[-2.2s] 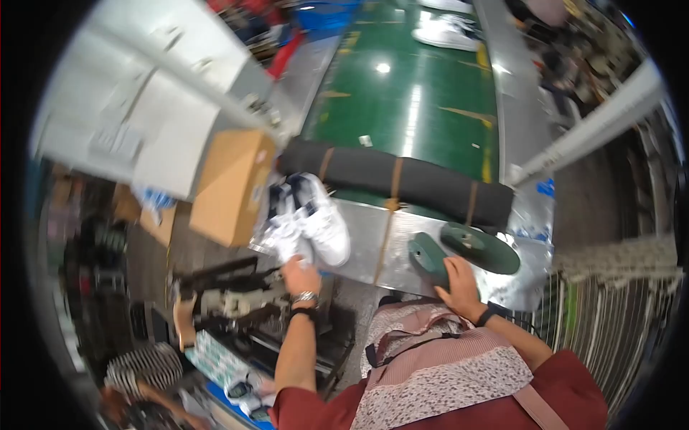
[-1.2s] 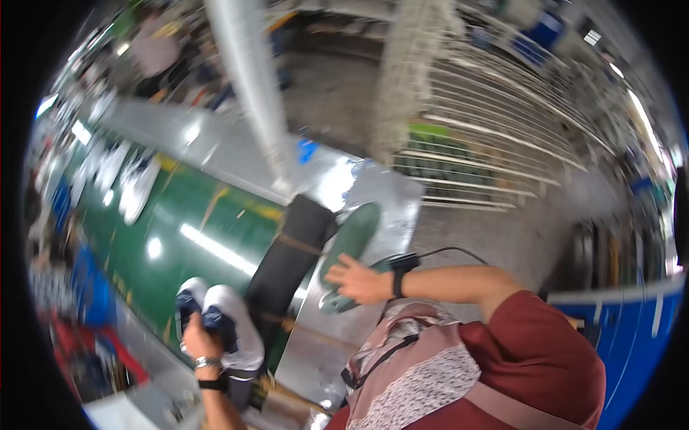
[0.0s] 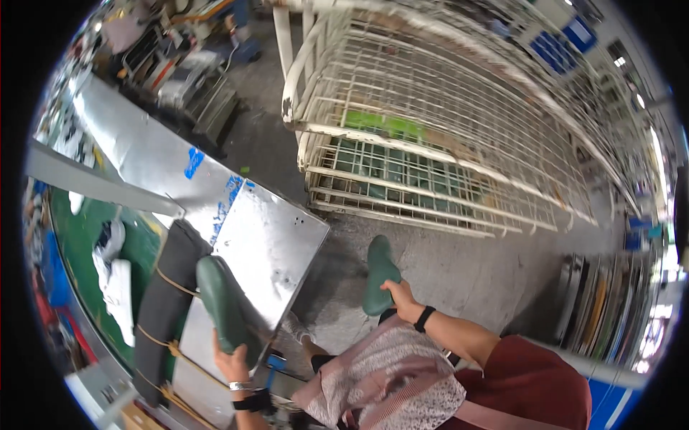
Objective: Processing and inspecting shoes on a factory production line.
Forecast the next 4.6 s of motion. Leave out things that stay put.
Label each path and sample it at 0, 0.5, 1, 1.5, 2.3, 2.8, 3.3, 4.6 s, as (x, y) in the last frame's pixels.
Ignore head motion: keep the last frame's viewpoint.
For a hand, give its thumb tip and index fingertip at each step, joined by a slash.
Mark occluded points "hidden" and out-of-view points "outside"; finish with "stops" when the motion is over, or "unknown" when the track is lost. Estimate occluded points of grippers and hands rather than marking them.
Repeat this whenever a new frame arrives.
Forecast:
green shoe last: (379, 275) (375, 203) (375, 203) hidden hidden hidden hidden hidden
green shoe last: (223, 306) (223, 304) (385, 312) hidden hidden hidden hidden hidden
white sneaker with navy collar: hidden hidden hidden hidden outside outside outside (195, 379)
left hand: (242, 350)/(220, 328) (246, 349)/(222, 334) (380, 340)/(375, 332) (367, 382)/(353, 383) (379, 390)/(367, 390) outside outside outside
right hand: (383, 285)/(382, 281) (379, 278)/(387, 264) (391, 330)/(380, 319) (388, 243)/(394, 229) (449, 185)/(451, 178) (332, 412)/(316, 408) outside outside

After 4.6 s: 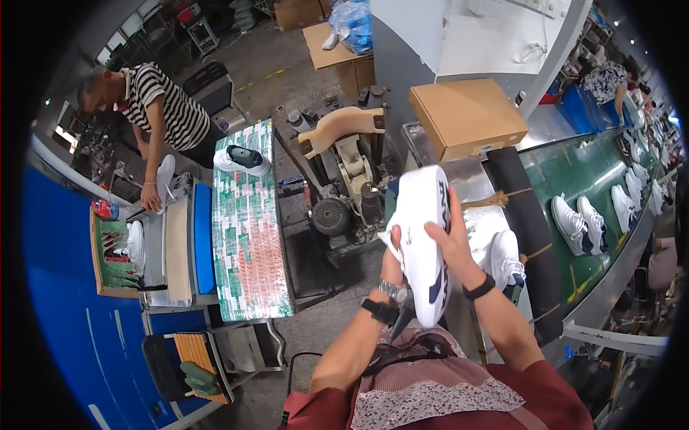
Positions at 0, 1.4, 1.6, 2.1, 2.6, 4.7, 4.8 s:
white sneaker with navy collar: (422, 243) (415, 207) (402, 208) (389, 208) (400, 208) (488, 209) (486, 205)
green shoe last: (392, 204) hidden hidden hidden hidden (532, 330) (532, 330)
left hand: (393, 224)/(418, 222) (399, 250)/(371, 229) (392, 257)/(371, 235) (394, 251)/(371, 245) (396, 249)/(372, 240) (465, 274)/(481, 246) (468, 280)/(484, 250)
right hand: (427, 225)/(449, 190) (368, 152)/(377, 149) (368, 163)/(380, 144) (356, 163)/(341, 151) (364, 146)/(353, 137) (490, 305)/(514, 287) (494, 304)/(516, 287)

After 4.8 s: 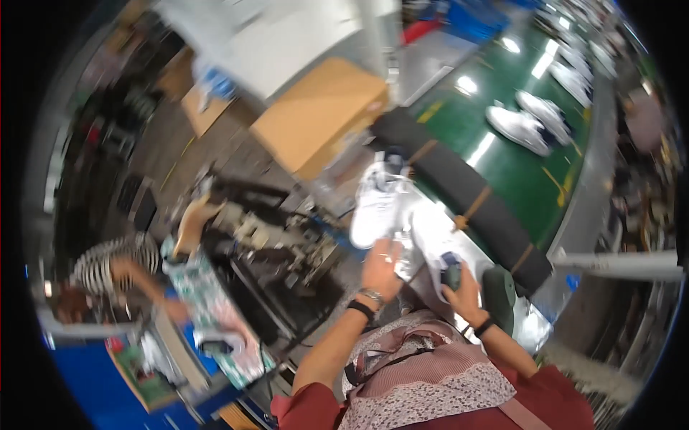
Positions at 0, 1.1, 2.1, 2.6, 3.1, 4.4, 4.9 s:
white sneaker with navy collar: (378, 201) (378, 201) (378, 201) (378, 201) hidden (340, 180) (356, 186)
white sneaker with navy collar: (438, 245) (277, 266) (286, 250) (285, 249) (291, 290) (380, 199) (386, 210)
green shoe last: (451, 273) hidden hidden hidden (254, 225) (450, 289) (460, 292)
left hand: (400, 278)/(399, 242) (284, 294)/(276, 280) (271, 309)/(255, 292) (260, 303)/(271, 304) (284, 343)/(272, 327) (340, 218)/(321, 203) (381, 175)/(361, 151)
right hand: (439, 290)/(459, 260) (232, 253)/(247, 215) (234, 234)/(241, 213) (236, 214)/(221, 214) (255, 243)/(275, 222) (448, 319)/(470, 296) (450, 297)/(470, 286)

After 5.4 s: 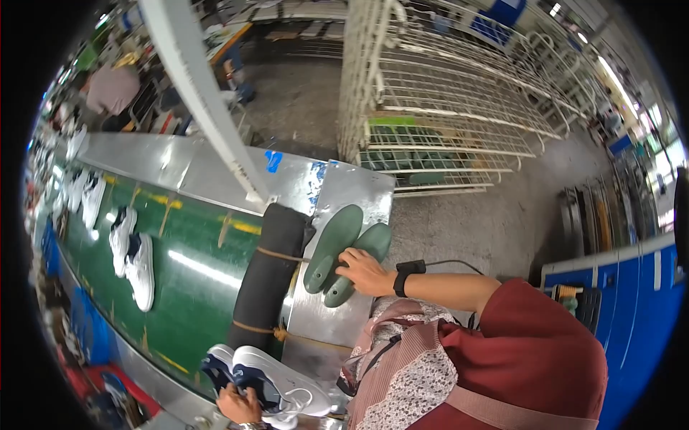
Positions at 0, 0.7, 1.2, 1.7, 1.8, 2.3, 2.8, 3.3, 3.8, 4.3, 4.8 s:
white sneaker with navy collar: (228, 376) (165, 267) stops
white sneaker with navy collar: (282, 387) (200, 312) stops
green shoe last: (333, 247) (329, 239) (320, 263) (420, 237) (445, 240) (485, 210) hidden hidden hidden hidden hidden
green shoe last: (358, 263) (361, 264) (446, 243) (475, 180) hidden hidden hidden hidden hidden hidden hidden
green shoe last: (494, 428) (494, 428) (494, 428) (494, 428) (494, 428) (494, 428) (494, 428) (494, 428) (494, 428) outside (484, 428)
left hand: (248, 391)/(236, 391) (324, 278)/(305, 257) (320, 299)/(302, 298) (425, 278)/(412, 285) (443, 266)/(431, 272) (476, 226)/(468, 228) (448, 293)/(438, 294) (490, 329)/(480, 336) (507, 402)/(501, 424) (506, 398)/(500, 420) (504, 396)/(494, 417)
right hand: (355, 282)/(341, 271) (365, 284)/(371, 268) (454, 245)/(443, 244) (473, 182)/(477, 185) (470, 186)/(473, 186) (484, 214)/(475, 222) (466, 209)/(466, 208) (455, 271)/(443, 268) (482, 415)/outside (478, 428)/outside (485, 418)/outside

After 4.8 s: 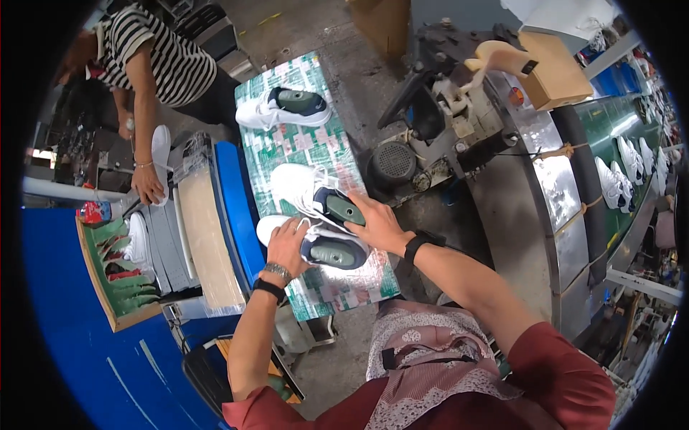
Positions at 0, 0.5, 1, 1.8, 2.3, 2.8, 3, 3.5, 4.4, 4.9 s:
white sneaker with navy collar: (314, 244) (374, 289) (553, 232) (532, 159) (541, 166) (533, 162) (527, 170) (528, 167) (473, 314) (548, 203)
white sneaker with navy collar: (315, 196) (533, 241) (592, 219) stops
green shoe last: (333, 255) (350, 266) (533, 190) hidden hidden hidden hidden hidden (514, 173) (595, 249)
green shoe last: (343, 209) (562, 268) hidden hidden hidden hidden hidden hidden hidden hidden
left hand: (313, 265)/(306, 225) (374, 295)/(341, 279) (533, 223)/(525, 216) (504, 157)/(531, 147) (552, 211)/(515, 182) (544, 205)/(510, 202) (536, 211)/(508, 210) (539, 215)/(507, 204) (447, 342)/(428, 337) (529, 238)/(525, 217)
right hand: (350, 225)/(352, 194) (559, 273)/(559, 264) (572, 226)/(577, 186) (510, 131)/(538, 89) (504, 88)/(513, 101) (508, 125)/(505, 122) (503, 120)/(479, 106) (497, 90)/(471, 76) (526, 167)/(500, 165) (585, 284)/(609, 254)

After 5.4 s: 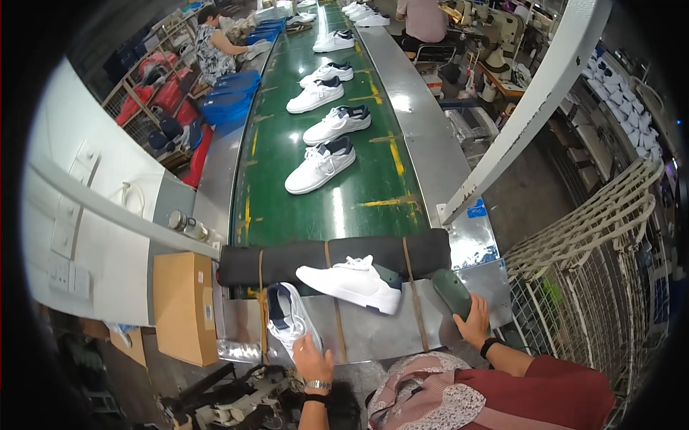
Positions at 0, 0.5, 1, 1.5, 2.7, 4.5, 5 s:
white sneaker with navy collar: (350, 284) (355, 290) (300, 377) outside outside outside outside
green shoe last: (453, 295) (453, 295) hidden hidden hidden hidden (411, 410)
green shoe last: (388, 276) (391, 276) hidden hidden hidden outside outside
left hand: (328, 352)/(309, 329) (343, 298)/(346, 275) (348, 384)/(315, 388) outside outside outside outside
right hand: (457, 319)/(473, 293) (457, 319)/(473, 291) (300, 381)/(281, 333) outside/(193, 408) outside/(203, 420) outside outside

